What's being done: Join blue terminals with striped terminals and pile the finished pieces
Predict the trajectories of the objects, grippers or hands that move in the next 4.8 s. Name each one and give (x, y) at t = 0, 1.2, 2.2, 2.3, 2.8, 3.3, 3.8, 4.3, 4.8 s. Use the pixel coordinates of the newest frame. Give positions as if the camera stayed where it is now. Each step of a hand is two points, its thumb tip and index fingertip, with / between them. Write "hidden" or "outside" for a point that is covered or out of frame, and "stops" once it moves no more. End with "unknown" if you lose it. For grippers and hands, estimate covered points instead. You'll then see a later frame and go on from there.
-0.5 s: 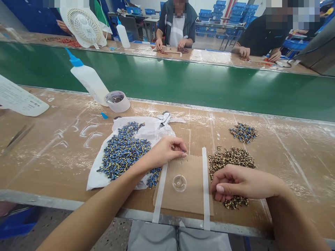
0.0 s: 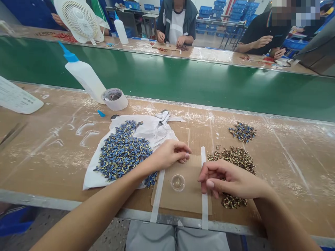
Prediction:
thin wooden toothpick: (178, 181) (180, 181) (197, 152) (198, 152) (197, 154) (198, 154) (200, 154) (178, 182) (176, 182)
left hand: (190, 157)/(192, 156) (191, 156)/(191, 156) (194, 160)/(196, 162) (194, 161)/(195, 162) (195, 162)/(196, 163) (194, 162)/(196, 164) (194, 162)/(196, 162) stops
right hand: (206, 183)/(204, 184) (181, 176)/(183, 180) (204, 150)/(202, 150) (203, 151)/(202, 150) (200, 156)/(200, 153) (199, 157)/(199, 155) (204, 156)/(203, 153) (188, 183)/(179, 179) (218, 147)/(218, 149)

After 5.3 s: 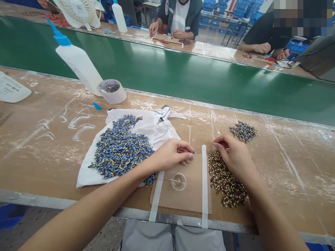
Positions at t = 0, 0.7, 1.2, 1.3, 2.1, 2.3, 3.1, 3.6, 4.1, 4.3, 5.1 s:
brown and yellow striped terminal: (214, 142) (204, 146) (196, 147) (195, 144) (197, 150) (197, 151) (198, 153) (198, 155) (200, 151) (199, 150) (196, 154)
left hand: (196, 157)/(195, 157) (195, 156)/(194, 156) (193, 155)/(195, 159) (192, 155)/(194, 160) (193, 155)/(193, 158) (193, 155)/(191, 158) (195, 156)/(193, 159) (192, 158)/(188, 164) (194, 153)/(195, 157) (193, 153)/(194, 158) (192, 156)/(189, 162)
right hand: (216, 144)/(216, 145) (208, 148)/(205, 148) (202, 152)/(193, 149) (202, 152)/(193, 145) (198, 154)/(196, 153) (198, 153)/(196, 152) (199, 157)/(199, 158) (197, 157)/(197, 159) (201, 153)/(199, 150) (201, 153)/(199, 153) (197, 157)/(197, 162)

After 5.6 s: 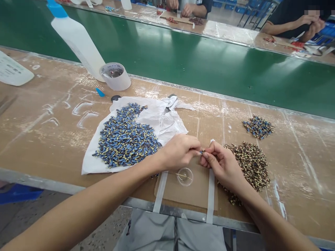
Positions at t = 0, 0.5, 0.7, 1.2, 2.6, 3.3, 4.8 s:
thin wooden toothpick: (182, 175) (182, 175) (182, 175) (182, 175) (182, 175) (182, 175) (190, 173)
blue terminal: (201, 152) (200, 149) (217, 135) hidden hidden hidden hidden
brown and yellow striped terminal: (203, 151) (202, 148) (221, 134) hidden hidden hidden hidden
left hand: (199, 153)/(195, 158) (197, 153)/(197, 156) (179, 141)/(175, 142) (147, 133)/(143, 134) (194, 147)/(194, 148) (196, 148)/(198, 146) (198, 149)/(197, 147)
right hand: (204, 153)/(206, 159) (201, 151)/(202, 156) (224, 136)/(223, 140) (276, 121)/(275, 118) (185, 170)/(186, 173) (197, 147)/(195, 150) (194, 167)/(193, 170)

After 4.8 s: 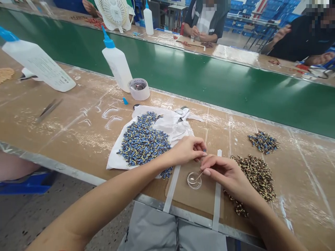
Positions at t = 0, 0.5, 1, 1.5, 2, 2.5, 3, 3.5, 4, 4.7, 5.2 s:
thin wooden toothpick: (199, 176) (216, 149) (213, 151) (214, 152) (213, 163) (192, 174) stops
brown and yellow striped terminal: hidden hidden hidden hidden hidden hidden hidden hidden (247, 148) (212, 148) (212, 150)
right hand: (204, 170)/(203, 172) (223, 149)/(222, 146) (218, 151)/(217, 149) (217, 154)/(215, 153) (219, 162)/(218, 163) (238, 148)/(232, 147) (253, 151)/(246, 152) (252, 148)/(245, 144) (248, 150)/(247, 151) (214, 152)/(212, 152) (213, 153)/(211, 154)

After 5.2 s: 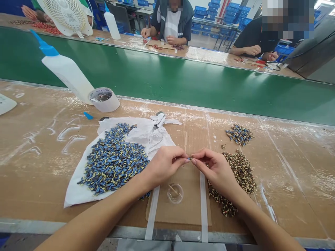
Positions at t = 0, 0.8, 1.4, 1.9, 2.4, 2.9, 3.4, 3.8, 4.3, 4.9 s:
blue terminal: (189, 159) (189, 164) (189, 158) (189, 159) (187, 163) (207, 140) hidden hidden hidden hidden
brown and yellow striped terminal: (192, 157) (191, 163) (192, 155) (192, 156) (189, 161) (210, 138) hidden hidden hidden hidden
blue terminal: hidden hidden hidden hidden hidden hidden hidden (137, 141) (173, 153) (181, 159)
left hand: (187, 159)/(187, 164) (184, 164)/(185, 169) (188, 160)/(186, 165) (187, 160)/(185, 168) (180, 167)/(183, 171) (172, 154)/(171, 158) (130, 152)/(129, 151) (138, 140)/(135, 142) (175, 154)/(176, 152) (180, 161)/(185, 160)
right hand: (193, 161)/(192, 161) (191, 166)/(194, 169) (194, 159)/(193, 159) (192, 159)/(191, 160) (190, 162)/(192, 169) (211, 141)/(208, 145) (243, 131)/(241, 130) (237, 132)/(234, 132) (218, 142)/(213, 141) (170, 203)/(166, 191)

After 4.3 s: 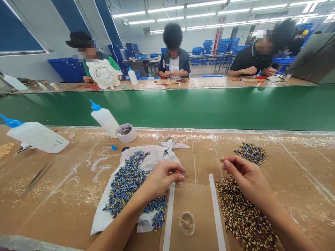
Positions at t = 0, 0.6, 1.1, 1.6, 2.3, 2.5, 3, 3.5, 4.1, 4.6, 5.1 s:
thin wooden toothpick: (184, 221) hidden hidden hidden (197, 203) (210, 180) (208, 179) (209, 179) (206, 183) (203, 212) (188, 218)
blue terminal: (184, 176) (193, 183) (194, 181) (193, 181) (197, 184) stops
left hand: (185, 177)/(186, 176) (191, 185)/(196, 184) (195, 182)/(196, 181) (195, 182)/(196, 183) (198, 184)/(200, 183) (201, 188)/(202, 186) (201, 189)/(203, 189) (201, 190)/(203, 191) (201, 191)/(201, 192) stops
right hand: (225, 164)/(221, 163) (184, 230)/(179, 217) (182, 225)/(178, 217) (194, 216)/(194, 218) (202, 194)/(202, 199) (216, 176)/(215, 177) (211, 181)/(210, 178) (209, 183)/(208, 180) (207, 186)/(204, 186) (208, 206)/(206, 211) (219, 183)/(215, 183)

